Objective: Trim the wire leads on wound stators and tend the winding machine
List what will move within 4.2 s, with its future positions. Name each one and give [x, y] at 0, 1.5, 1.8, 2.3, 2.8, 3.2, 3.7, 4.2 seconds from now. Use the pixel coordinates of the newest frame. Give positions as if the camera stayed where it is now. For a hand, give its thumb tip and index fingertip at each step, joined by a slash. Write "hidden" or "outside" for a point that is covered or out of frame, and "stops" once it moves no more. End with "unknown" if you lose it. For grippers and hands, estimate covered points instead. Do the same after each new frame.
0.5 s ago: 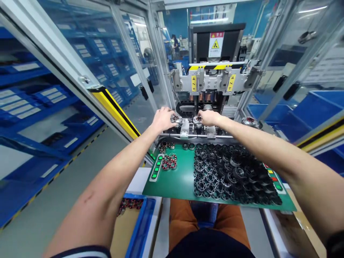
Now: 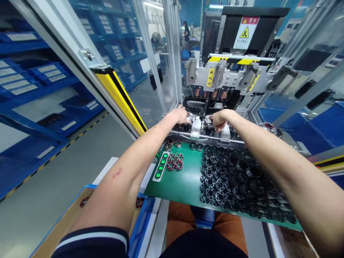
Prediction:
copper-wound stator: [189, 117] [188, 160] stops
copper-wound stator: [211, 119] [196, 161] stops
red-wound stator: hidden [241, 124] [241, 123] [238, 124] [241, 124] [234, 122] [185, 176] [187, 172]
red-wound stator: [268, 128] [268, 128] [268, 126] [268, 127] [268, 138] [247, 227] [196, 175] [196, 174]
left hand: [191, 122]/[186, 118] [241, 130]/[240, 122] [243, 127]/[238, 123] [245, 130]/[233, 124] [246, 127]/[239, 125] [238, 132]/[228, 131] [187, 181]/[184, 177] [202, 201]/[201, 190]
right hand: [210, 130]/[213, 129] [278, 126]/[276, 120] [271, 135]/[264, 129] [268, 138]/[271, 137] [266, 147]/[275, 151] [250, 241]/[248, 243] [195, 176]/[198, 174] [230, 207]/[229, 196]

